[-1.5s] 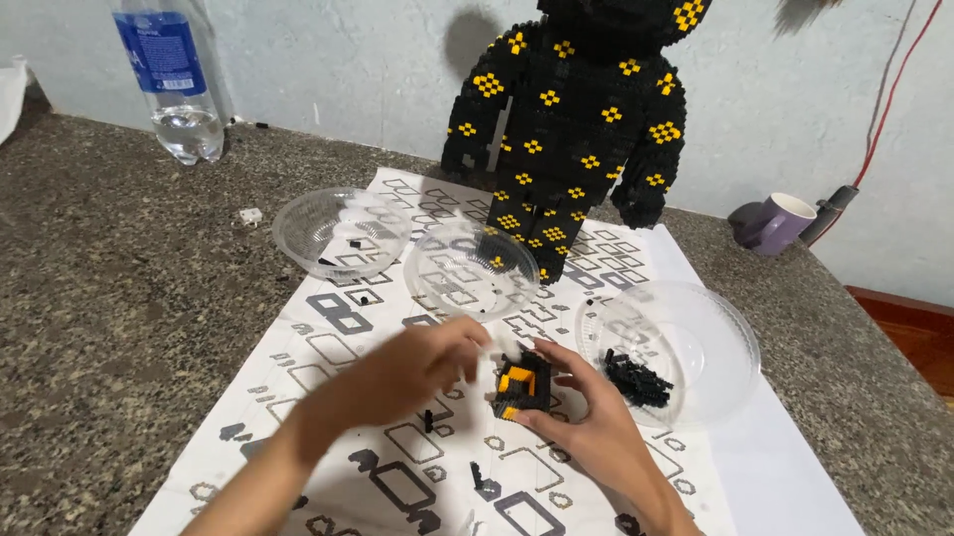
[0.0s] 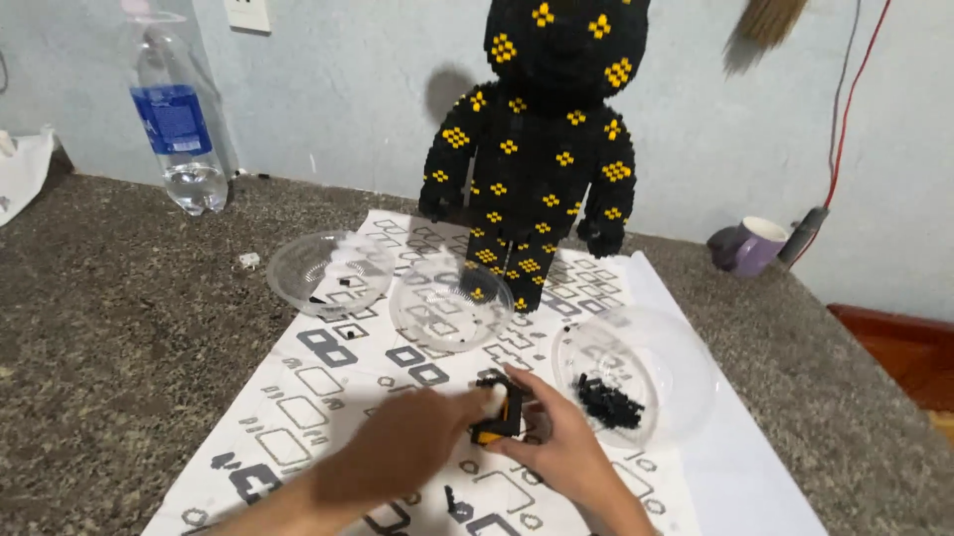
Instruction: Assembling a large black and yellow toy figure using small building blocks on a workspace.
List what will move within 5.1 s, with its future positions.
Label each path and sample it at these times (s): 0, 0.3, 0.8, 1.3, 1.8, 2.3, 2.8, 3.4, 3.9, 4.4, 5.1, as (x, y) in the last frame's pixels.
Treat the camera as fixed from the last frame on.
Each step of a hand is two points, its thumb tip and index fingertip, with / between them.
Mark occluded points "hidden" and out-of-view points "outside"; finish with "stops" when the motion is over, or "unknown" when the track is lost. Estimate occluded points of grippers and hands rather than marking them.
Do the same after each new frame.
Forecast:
small black and yellow block assembly: (498, 412) (497, 414) (496, 410) (496, 413) (504, 399) (527, 404) (505, 403) (511, 410) (514, 401) (504, 404) (495, 420)
small white plastic hammer: (495, 398) (498, 366) (493, 354) (502, 353) (466, 318) (470, 366) (467, 360) (475, 369) (478, 367) (490, 407) (489, 381)
left hand: (481, 412)/(489, 404) (479, 386)/(481, 384) (459, 370)/(464, 391) (488, 365)/(477, 385) (448, 333)/(470, 332) (495, 441)/(501, 377) (455, 417)/(488, 355) (482, 415)/(492, 361) (475, 413)/(487, 360) (492, 448)/(508, 381) (460, 388)/(486, 386)
right hand: (491, 446)/(503, 371) (491, 448)/(496, 381) (491, 443)/(501, 384) (489, 446)/(499, 388) (508, 423)/(512, 363) (545, 411)/(516, 368) (499, 453)/(523, 353) (509, 431)/(528, 370) (512, 425)/(529, 361) (500, 428)/(511, 372) (482, 448)/(502, 380)

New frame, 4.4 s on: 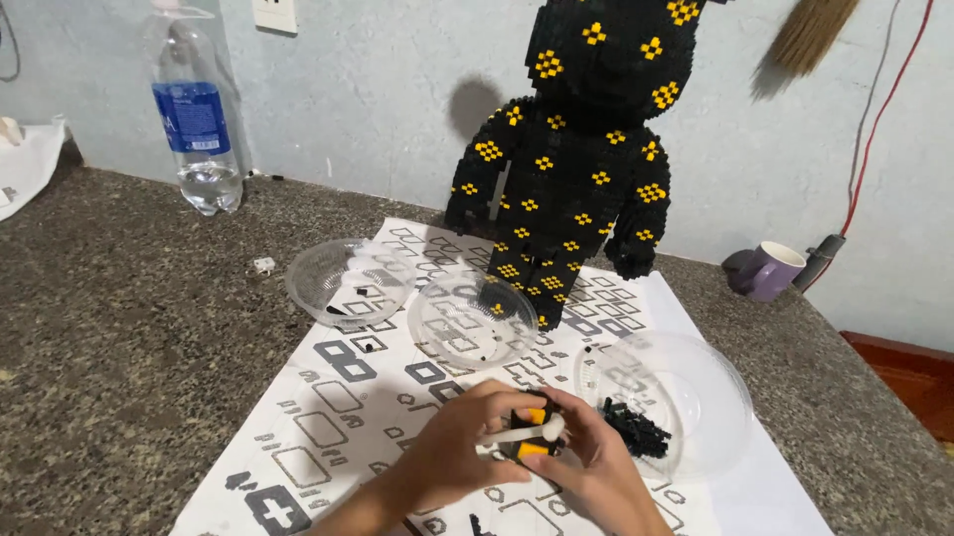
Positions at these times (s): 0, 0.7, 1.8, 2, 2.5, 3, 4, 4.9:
small black and yellow block assembly: (535, 429) (524, 445) (526, 425) (527, 431) (525, 437) (522, 447) (536, 432) (527, 416)
small white plastic hammer: (525, 433) (522, 405) (495, 337) (501, 371) (509, 384) (502, 399) hidden hidden
left hand: (526, 477)/(544, 407) (492, 411)/(518, 410) (474, 348)/(480, 375) (482, 372)/(490, 391) (492, 392)/(484, 422) (506, 416)/(509, 410) (535, 494)/(542, 389) (522, 441)/(526, 379)
right hand: (529, 453)/(538, 393) (510, 475)/(531, 402) (524, 451)/(546, 380) (522, 456)/(544, 383) (538, 423)/(530, 390) (543, 430)/(540, 401) (554, 416)/(562, 400) (568, 412)/(542, 393)

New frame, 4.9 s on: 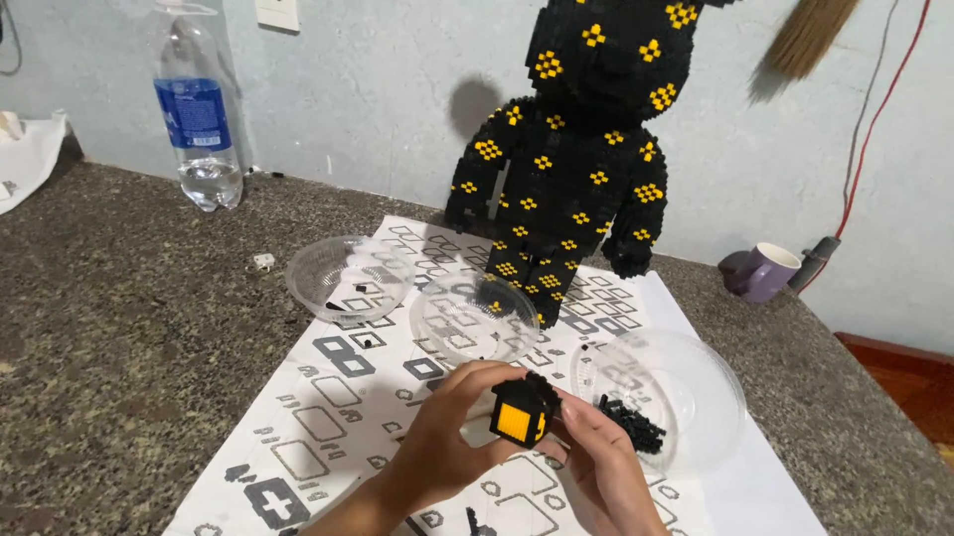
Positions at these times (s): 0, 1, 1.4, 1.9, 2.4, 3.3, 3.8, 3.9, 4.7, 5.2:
small black and yellow block assembly: (523, 411) (524, 431) (517, 418) (520, 430) (528, 405) (532, 406) (525, 405) (526, 407) (525, 411) (527, 416)
left hand: (518, 434)/(521, 374) (529, 442)/(538, 392) (526, 434)/(527, 382) (515, 442)/(532, 395) (507, 430)/(506, 342) (510, 407)/(522, 376) (503, 392)/(516, 369) (500, 386)/(515, 371) (498, 385)/(516, 377) (511, 415)/(520, 382)
right hand: (563, 407)/(537, 389) (545, 425)/(525, 399) (557, 415)/(549, 367) (514, 474)/(542, 402) (531, 448)/(558, 396) (539, 437)/(534, 414) (527, 443)/(540, 399) (527, 447)/(546, 403) (526, 450)/(547, 401) (545, 448)/(531, 438)

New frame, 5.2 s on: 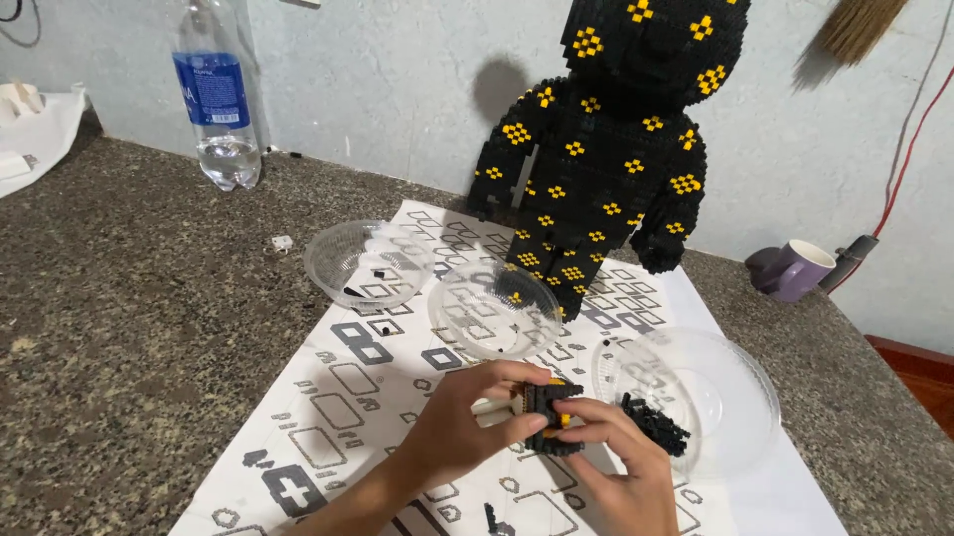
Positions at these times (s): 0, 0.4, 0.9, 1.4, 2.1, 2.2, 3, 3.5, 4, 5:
small black and yellow block assembly: (553, 417) (544, 430) (541, 464) (538, 471) (543, 472) (544, 473) (541, 473) (534, 477) stops
left hand: (538, 418)/(548, 383) (529, 421)/(536, 403) (529, 416)/(533, 417) (535, 434)/(532, 420) (536, 441)/(551, 420) (527, 431)/(542, 422) (529, 419)/(543, 422) (534, 431)/(542, 426) (533, 427)/(544, 433) (526, 433)/(527, 429)
right hand: (569, 449)/(555, 440) (558, 471)/(587, 428) (539, 448)/(534, 418) (543, 443)/(536, 428) (537, 447)/(531, 432) (537, 446)/(531, 435) (555, 433)/(533, 427) (545, 437)/(528, 428) (544, 439)/(527, 430) (549, 443)/(521, 446)

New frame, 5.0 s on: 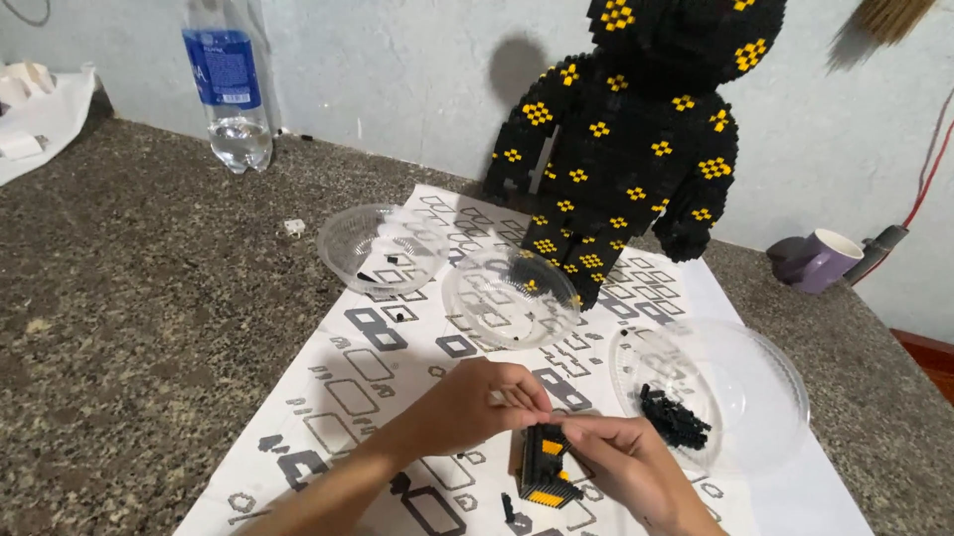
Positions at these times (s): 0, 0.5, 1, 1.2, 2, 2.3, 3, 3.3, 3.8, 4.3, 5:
small black and yellow block assembly: (546, 466) (546, 465) (547, 457) (547, 450) (550, 444) (550, 445) (539, 451) (539, 453) (539, 453) stops
left hand: (542, 420)/(543, 416) (545, 422)/(550, 424) (537, 407)/(546, 416) (529, 403)/(545, 413) (528, 401)/(543, 408) (527, 398)/(549, 401) (544, 403)/(544, 415) (557, 405)/(538, 421) (560, 408)/(538, 420) (524, 361)/(521, 390) (503, 339)/(505, 355)
right hand: (564, 430)/(535, 433) (572, 429)/(545, 413) (556, 480)/(582, 433) (555, 466)/(571, 455) (559, 448)/(578, 457) (560, 448)/(577, 458) (546, 489)/(582, 434) (544, 490)/(561, 388) (544, 490)/(550, 394) (658, 415)/(660, 383) (688, 404)/(679, 392)

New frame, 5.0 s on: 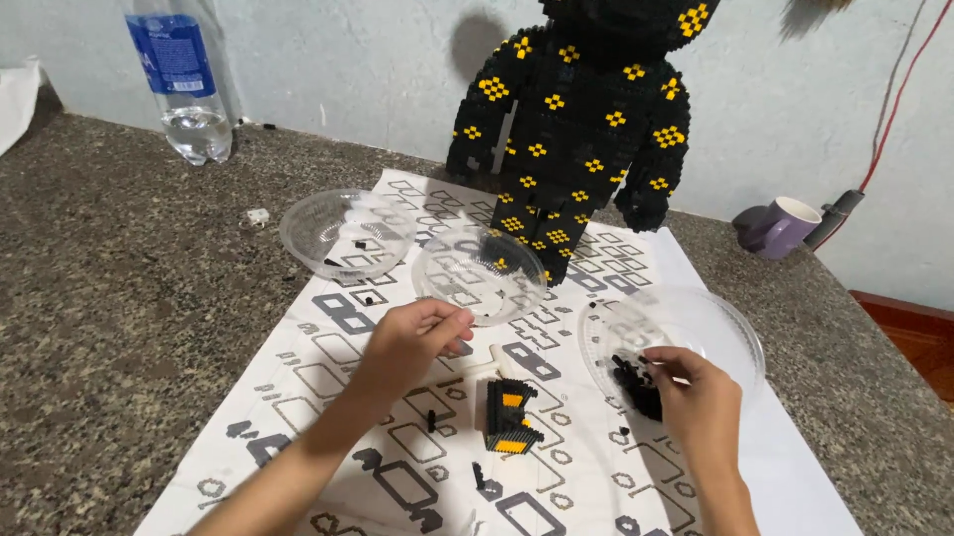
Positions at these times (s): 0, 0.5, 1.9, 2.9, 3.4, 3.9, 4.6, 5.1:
tiny black block: (592, 304) (592, 304) (592, 304) (592, 304) (592, 304) (592, 304) (553, 338) (518, 369)
left hand: (468, 315)/(472, 331) (472, 320)/(476, 340) (474, 326)/(478, 345) (477, 330)/(479, 349) (477, 330)/(482, 349) (478, 323)/(480, 343) (487, 332)/(481, 357) (500, 358)/(508, 367)
right hand: (654, 369)/(645, 358) (679, 370)/(670, 341) (691, 380)/(674, 354) (673, 392)/(664, 364) (676, 373)/(674, 354) (607, 285)/(587, 290) (600, 310)/(587, 324) (526, 379)/(515, 364)

